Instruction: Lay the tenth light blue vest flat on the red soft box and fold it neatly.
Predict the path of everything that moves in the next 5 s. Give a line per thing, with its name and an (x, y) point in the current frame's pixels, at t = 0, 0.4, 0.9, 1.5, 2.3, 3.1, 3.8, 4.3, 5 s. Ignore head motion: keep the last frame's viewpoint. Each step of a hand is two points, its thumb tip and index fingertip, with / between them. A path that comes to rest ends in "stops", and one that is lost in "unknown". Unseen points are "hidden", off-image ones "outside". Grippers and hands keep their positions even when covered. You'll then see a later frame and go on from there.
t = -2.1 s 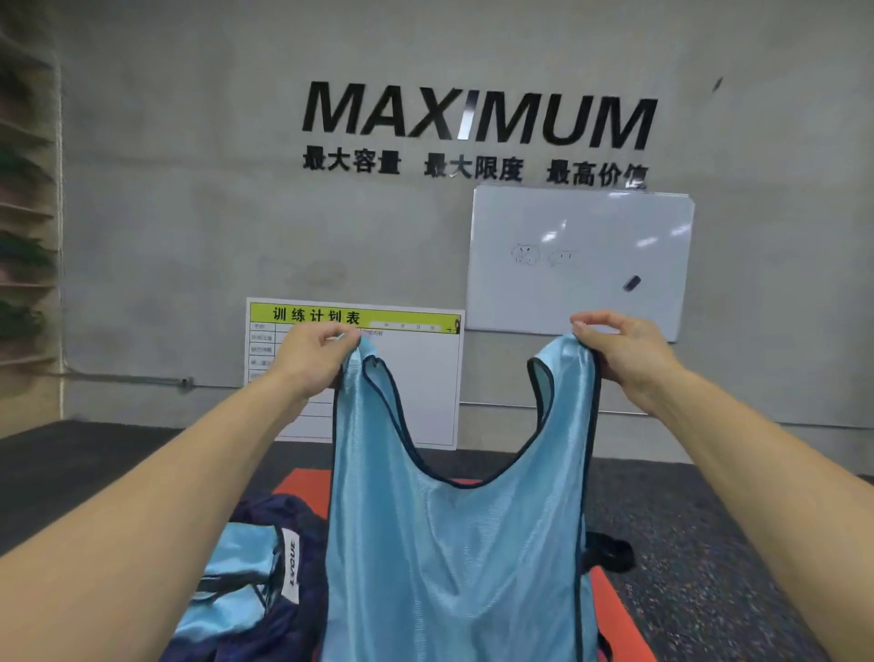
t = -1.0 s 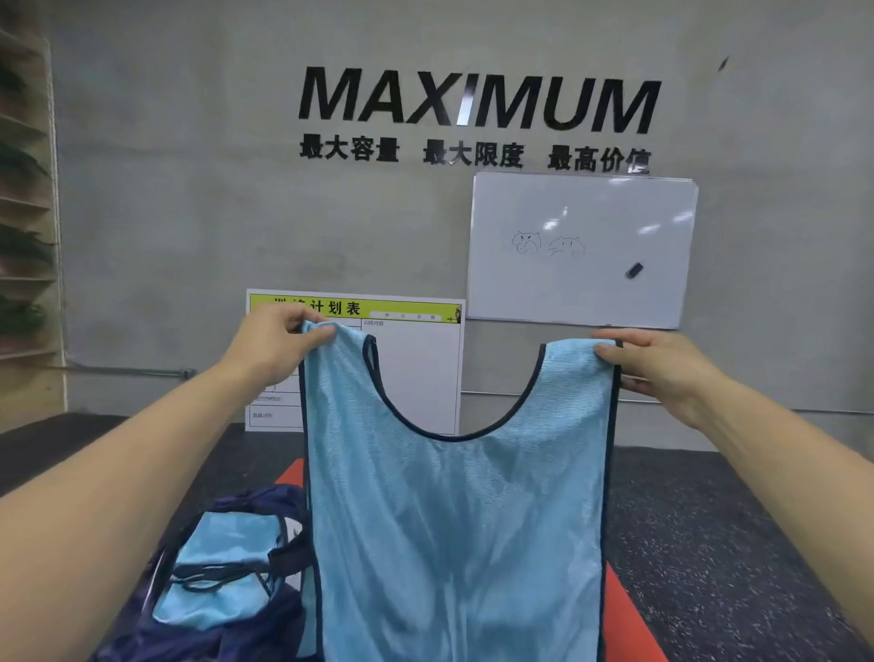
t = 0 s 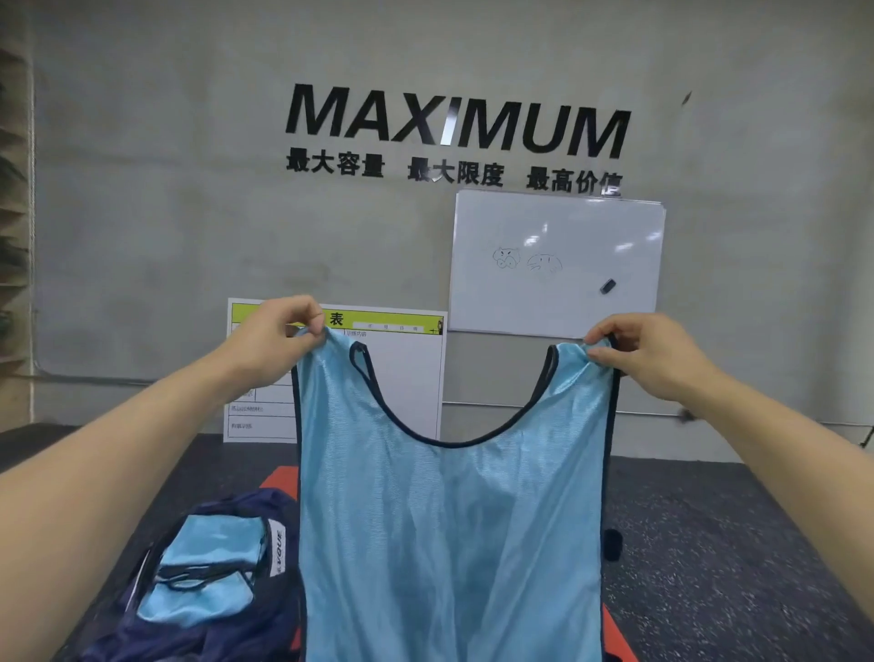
light blue vest with black trim: (451, 566) (456, 588) (445, 625) (431, 637) (429, 610) (421, 612) (419, 608) (422, 607) (424, 622)
left hand: (320, 333)/(319, 339) (322, 349)/(346, 353) (334, 409)/(358, 413) (357, 488)/(371, 488) (391, 500)/(386, 481) (392, 555)/(383, 541) (398, 607)/(387, 597) (406, 625)/(398, 597) outside/(344, 646)
right hand: (587, 353)/(588, 350) (593, 364)/(587, 351) (558, 430)/(551, 415) (514, 496)/(509, 486) (481, 495)/(485, 474) (444, 540)/(455, 536) (434, 589)/(438, 574) (436, 620)/(440, 600) outside/(515, 641)

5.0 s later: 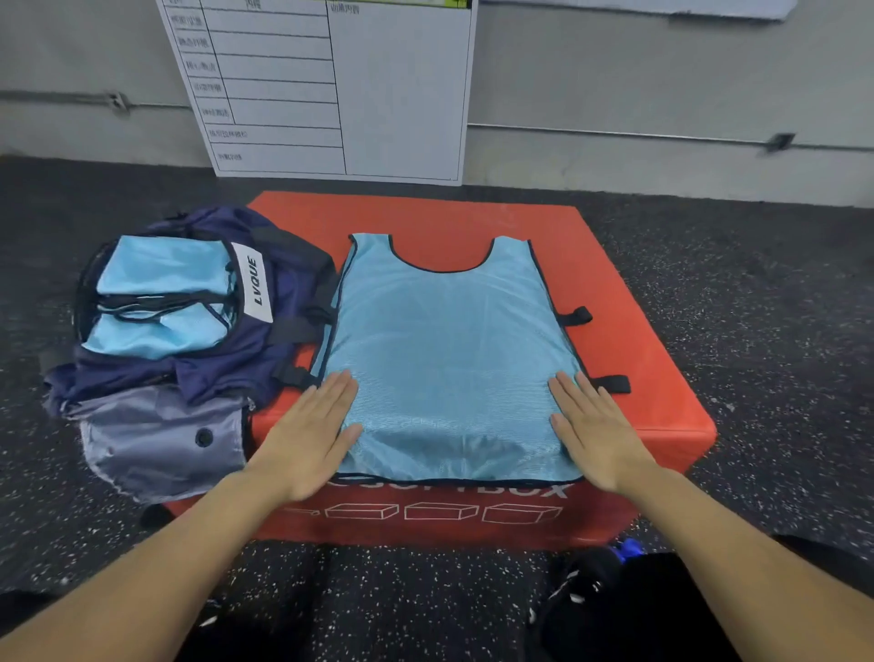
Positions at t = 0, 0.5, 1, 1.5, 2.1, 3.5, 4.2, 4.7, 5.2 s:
light blue vest with black trim: (447, 358) (450, 360) (448, 359) (449, 359) (451, 352) (447, 329) stops
left hand: (356, 425)/(351, 378) (320, 473)/(325, 419) (295, 482)/(314, 446) (341, 479)/(353, 446) (324, 427)/(321, 422) (355, 332)/(323, 351) (344, 328)/(342, 344) (341, 339)/(336, 330) (334, 343)/(353, 343)
right hand: (556, 413)/(555, 377) (587, 467)/(577, 423) (612, 482)/(586, 459) (581, 468)/(560, 454) (609, 441)/(599, 417) (552, 366)/(570, 371) (579, 357)/(584, 362) (596, 371)/(583, 352) (579, 366)/(560, 355)

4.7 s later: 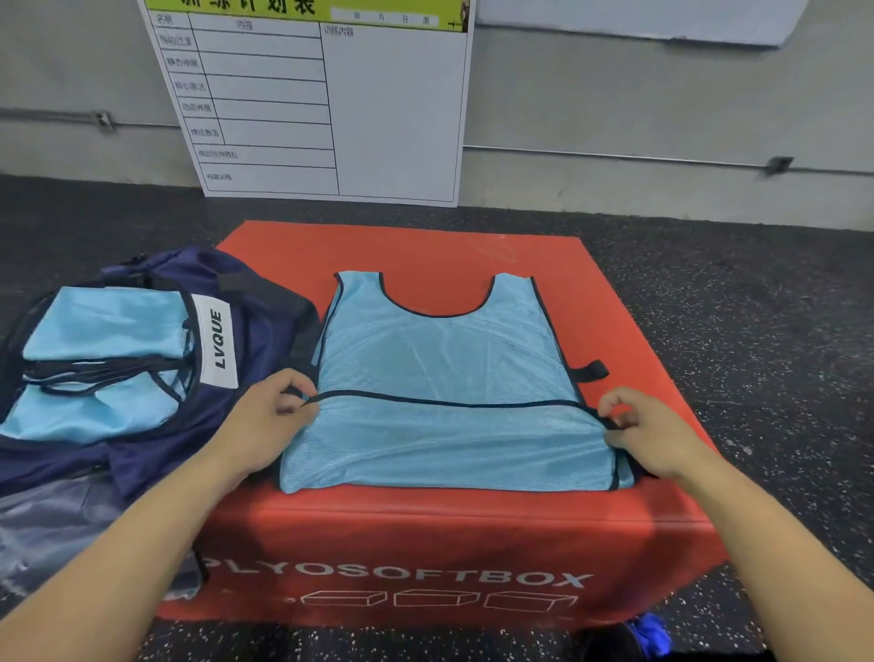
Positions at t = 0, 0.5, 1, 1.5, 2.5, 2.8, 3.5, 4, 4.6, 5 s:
light blue vest with black trim: (445, 396) (447, 399) (472, 267) (590, 135) (488, 141) (495, 16) (513, 175) (494, 485) (460, 412) (459, 412)
left hand: (319, 409)/(312, 400) (308, 419)/(331, 420) (201, 160)/(241, 164) unknown
right hand: (617, 444)/(601, 423) (599, 442)/(576, 429) (766, 199)/(719, 190) unknown

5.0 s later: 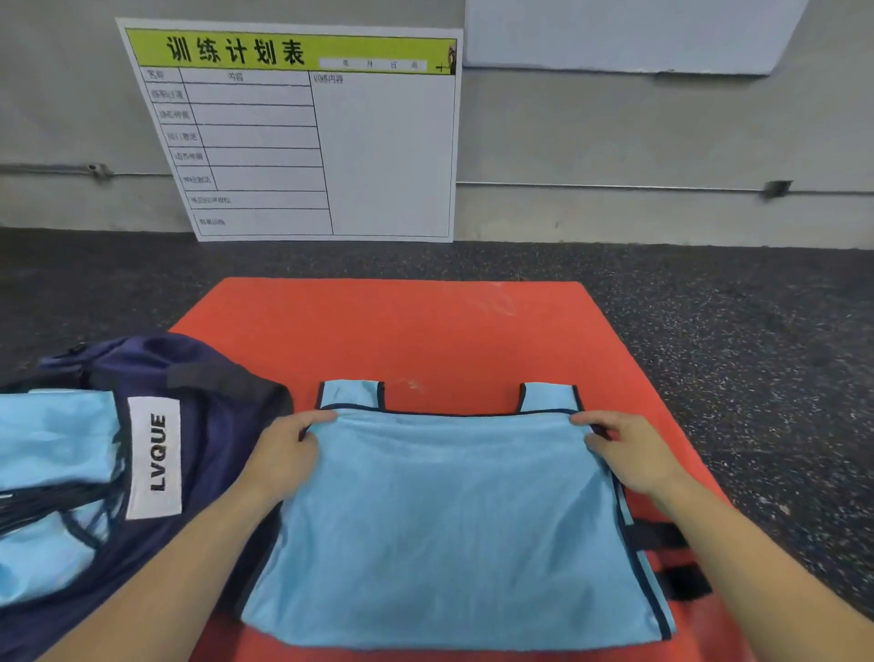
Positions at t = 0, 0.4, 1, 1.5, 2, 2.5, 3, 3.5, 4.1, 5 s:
light blue vest with black trim: (455, 516) (457, 498) (450, 498) (451, 491) (452, 492) (452, 505) (445, 509) (455, 493) (448, 486) (497, 450)
left hand: (299, 442)/(334, 421) (312, 417)/(338, 394) (405, 451)/(390, 419) (426, 493)/(415, 466) (436, 545)/(420, 508) (337, 562)/(312, 499) (313, 569)/(302, 494) (322, 523)/(313, 469) (320, 513)/(318, 459) (317, 507)/(316, 450)
right hand: (590, 441)/(572, 423) (585, 416)/(565, 403) (486, 442)/(491, 412) (441, 490)/(446, 476) (465, 503)/(474, 462) (563, 539)/(563, 488) (558, 543)/(565, 489) (388, 499)/(390, 452) (357, 418)/(356, 396) (354, 470)/(346, 432)

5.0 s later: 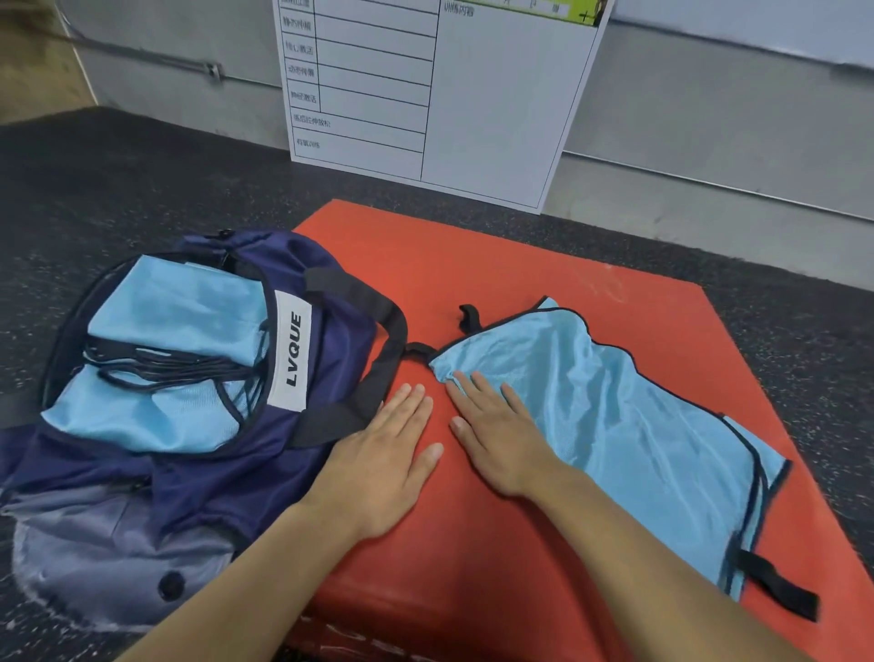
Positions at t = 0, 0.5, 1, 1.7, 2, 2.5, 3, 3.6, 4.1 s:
light blue vest with black trim: (615, 437) (604, 414) (600, 428) (552, 423) (553, 430) (560, 433) (558, 428) (553, 509) (557, 516)
left hand: (437, 443)/(430, 387) (453, 447)/(446, 389) (484, 499)/(484, 423) (483, 513)/(493, 461) (480, 557)/(495, 488) (405, 608)/(439, 543) (451, 559)/(458, 531) (415, 631)/(354, 651) (423, 478)/(446, 496)
right hand: (457, 416)/(451, 377) (492, 456)/(486, 412) (549, 537)/(550, 473) (553, 528)/(538, 478) (668, 569)/(642, 501) (733, 634)/(684, 581) (699, 580)/(650, 535) outside (693, 579)/(667, 528)

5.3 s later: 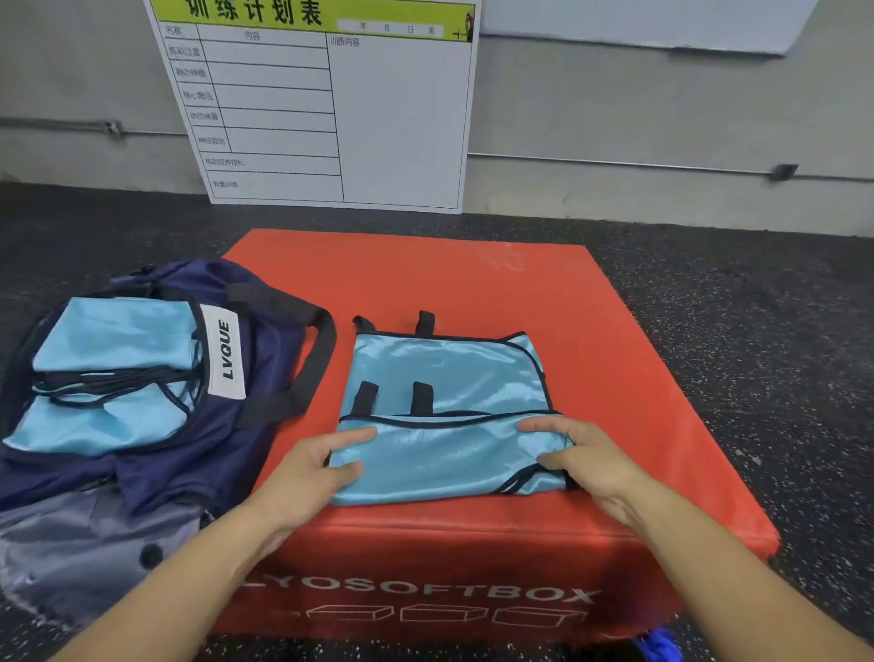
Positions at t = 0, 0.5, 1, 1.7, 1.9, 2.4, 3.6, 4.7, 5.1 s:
light blue vest with black trim: (448, 420) (455, 448) (451, 427) (451, 407) (453, 408) (455, 405) (450, 405) (465, 390) (490, 403)
left hand: (359, 470)/(377, 433) (361, 483)/(374, 448) (354, 440)/(377, 399) (358, 383)/(365, 348) (364, 386)/(371, 345) (415, 396)/(418, 382) (393, 405)/(380, 370) (397, 406)/(395, 376) (413, 420)/(413, 382)
right hand: (541, 468)/(518, 433) (554, 493)/(524, 448) (546, 429)/(510, 393) (540, 383)/(523, 351) (550, 384)/(530, 351) (427, 386)/(420, 364) (505, 385)/(511, 358) (456, 363)/(456, 342) (509, 387)/(514, 369)

